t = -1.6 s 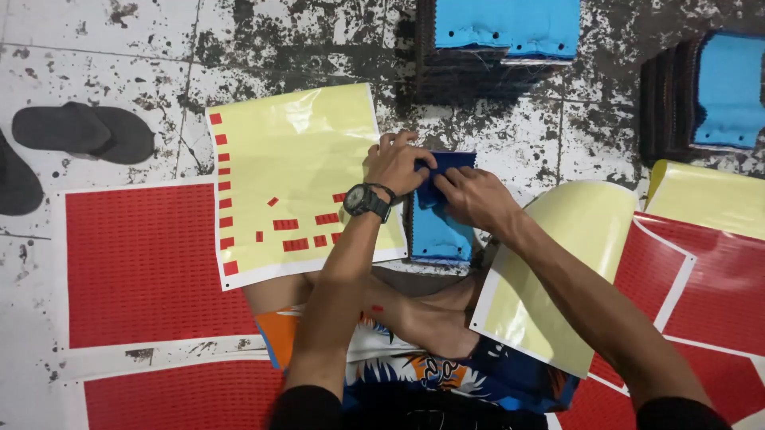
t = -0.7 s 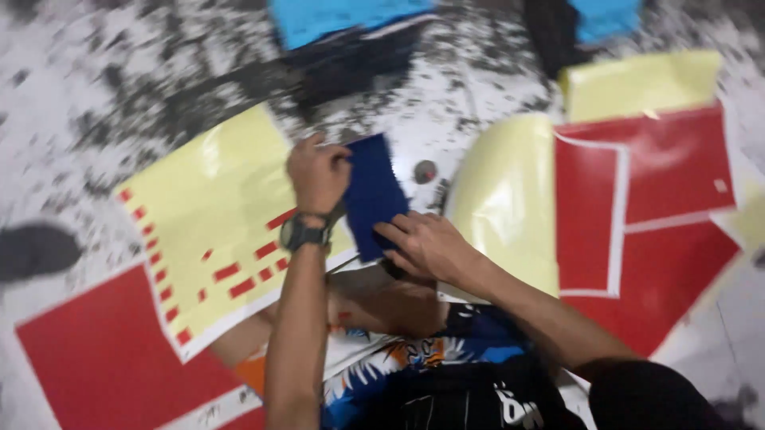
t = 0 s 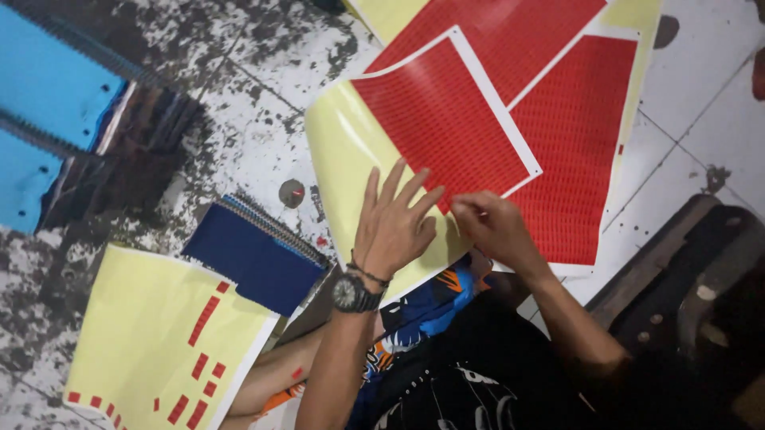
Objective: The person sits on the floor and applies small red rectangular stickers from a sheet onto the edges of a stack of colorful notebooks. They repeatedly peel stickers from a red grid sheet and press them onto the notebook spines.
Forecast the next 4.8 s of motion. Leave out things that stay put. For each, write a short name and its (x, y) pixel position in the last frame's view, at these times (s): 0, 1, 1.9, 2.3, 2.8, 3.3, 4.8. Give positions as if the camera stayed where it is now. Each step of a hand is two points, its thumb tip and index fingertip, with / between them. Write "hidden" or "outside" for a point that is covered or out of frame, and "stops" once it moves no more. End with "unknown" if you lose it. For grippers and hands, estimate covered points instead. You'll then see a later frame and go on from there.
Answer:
left hand: (430, 219)/(441, 188) (441, 220)/(438, 222) (426, 214)/(405, 186) (421, 208)/(415, 162) (418, 194)/(390, 152) (422, 199)/(402, 155) (404, 187)/(366, 138)
right hand: (454, 211)/(453, 198) (449, 226)/(458, 201) (432, 223)/(440, 209) (431, 222)/(436, 214) (424, 215)/(431, 201) (434, 217)/(441, 202) (416, 201)/(425, 192)

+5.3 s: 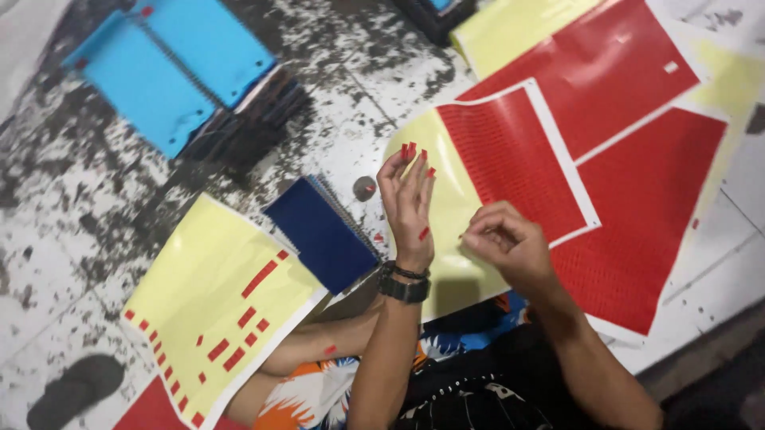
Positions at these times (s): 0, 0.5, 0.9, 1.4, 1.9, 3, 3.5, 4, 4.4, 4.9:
small red sticker: hidden (312, 232) (289, 257) (279, 213) hidden hidden hidden hidden hidden hidden
small red sticker: hidden (290, 230) (252, 256) hidden hidden (253, 231) (277, 219) (275, 212) (274, 211) hidden
small red sticker: (424, 233) (329, 294) hidden hidden hidden hidden hidden hidden hidden hidden
left hand: (413, 177)/(403, 154) (290, 249)/(314, 233) (256, 266)/(286, 258) (284, 228)/(281, 224) (279, 228)/(275, 216) (264, 241)/(242, 220) (276, 236)/(260, 209) (274, 232)/(277, 219) (275, 233)/(277, 216) (265, 242)/(232, 219)
right hand: (465, 240)/(469, 229) (363, 242)/(361, 220) (301, 253)/(300, 251) (282, 211)/(284, 209) (297, 204)/(304, 198) (304, 208)/(302, 207) (290, 217)/(293, 214) (293, 205)/(300, 204) (299, 199)/(290, 192) (315, 221)/(306, 213)

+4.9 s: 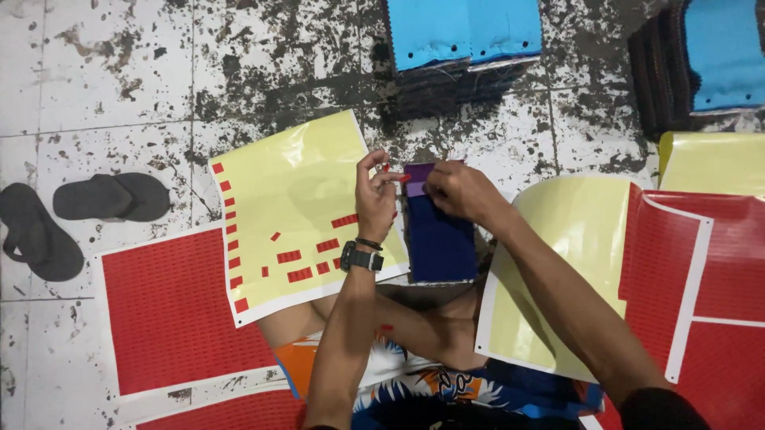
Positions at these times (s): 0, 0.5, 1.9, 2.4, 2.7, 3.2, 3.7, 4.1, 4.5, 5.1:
small red sticker: hidden hidden (403, 185) (409, 177) (414, 171) hidden hidden hidden hidden hidden
small red sticker: hidden hidden hidden hidden hidden hidden (393, 209) (404, 205) (416, 175) (415, 173)
left hand: (387, 190)/(379, 151) (393, 182)/(395, 154) (392, 185)/(382, 156) (406, 180)/(403, 162) (410, 186)/(410, 183) (410, 188)/(414, 175) (389, 175)/(389, 163) (397, 156)/(402, 149) (407, 178)/(401, 173) (409, 184)/(406, 178)
right hand: (435, 201)/(434, 189) (423, 175)/(425, 178) (419, 184)/(417, 176) (416, 184)/(413, 182) (423, 176)/(421, 176) (421, 175)/(435, 170) (428, 186)/(431, 184) (410, 207)/(407, 205) (426, 175)/(424, 176) (424, 173)/(424, 174)

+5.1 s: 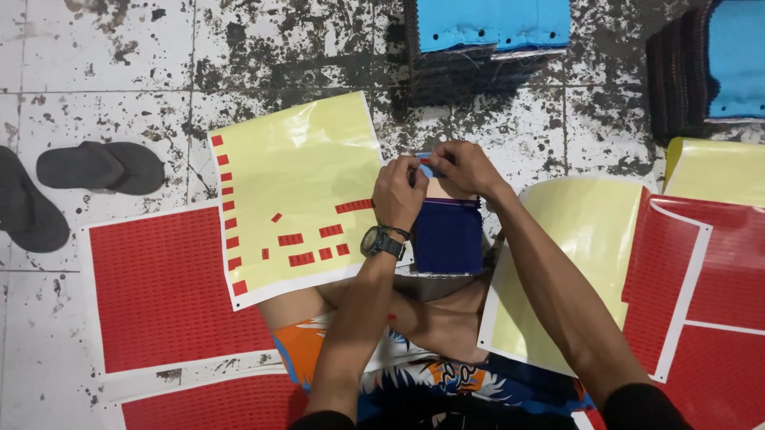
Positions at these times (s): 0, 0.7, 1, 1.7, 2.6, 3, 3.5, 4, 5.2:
small red sticker: hidden hidden hidden (416, 202) (427, 160) (424, 161) hidden hidden hidden
left hand: (418, 172)/(416, 166) (416, 173)/(418, 162) (400, 159)/(401, 155) (391, 150)/(407, 143) (421, 174)/(414, 167) (424, 177)/(428, 166) (416, 167)/(422, 155) (413, 165)/(426, 163) (419, 167)/(430, 164)
right hand: (433, 162)/(432, 163) (444, 157)/(449, 162) (440, 176)/(444, 176) (419, 206)/(420, 206) (435, 165)/(434, 167) (438, 159)/(441, 149) (444, 167)/(445, 170) (454, 212)/(434, 177) (444, 278)/(442, 255)

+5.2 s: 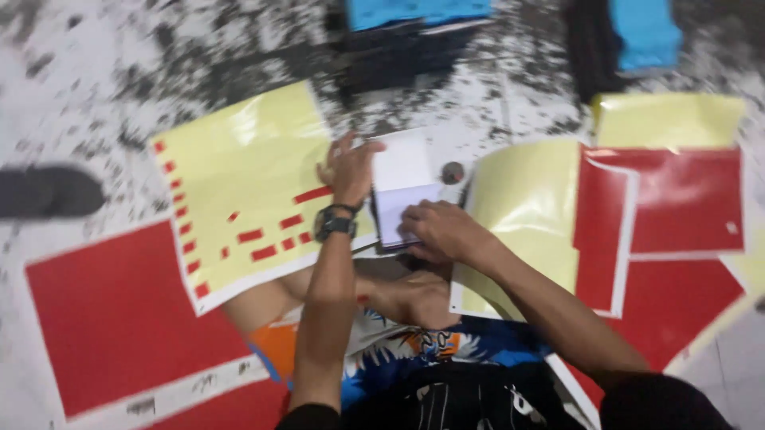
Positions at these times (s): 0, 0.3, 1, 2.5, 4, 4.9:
left hand: (371, 149)/(383, 145) (396, 159)/(394, 144) (562, 274)/(585, 239) (559, 242)/(589, 222) (573, 227)/(599, 180) (568, 228)/(591, 182)
right hand: (411, 253)/(405, 231) (484, 208)/(485, 178) (548, 256)/(561, 253) (541, 247)/(551, 247) (546, 243)/(559, 244) (563, 239)/(564, 239)

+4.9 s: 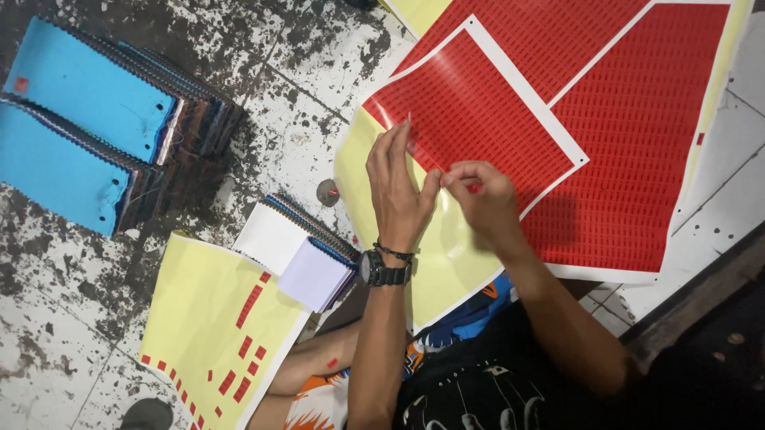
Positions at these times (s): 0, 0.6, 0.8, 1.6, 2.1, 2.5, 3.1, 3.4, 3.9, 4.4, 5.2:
small red sticker: hidden hidden hidden hidden hidden hidden hidden hidden (257, 274) (241, 254) (253, 235)
left hand: (437, 173)/(408, 125) (432, 172)/(379, 144) (420, 171)/(383, 131) (427, 171)/(384, 138) (424, 164)/(392, 110) (374, 147)/(363, 124) (415, 156)/(371, 112) (320, 173)/(316, 150) (229, 285)/(258, 269) (224, 300)/(214, 289) (262, 257)/(255, 251)
right hand: (448, 177)/(451, 174) (469, 176)/(465, 158) (436, 185)/(446, 168) (448, 186)/(454, 156) (433, 179)/(435, 171) (399, 207)/(425, 167) (431, 165)/(434, 162) (386, 229)/(391, 218) (278, 256)/(268, 248) (251, 252)/(253, 251) (257, 232)/(262, 227)

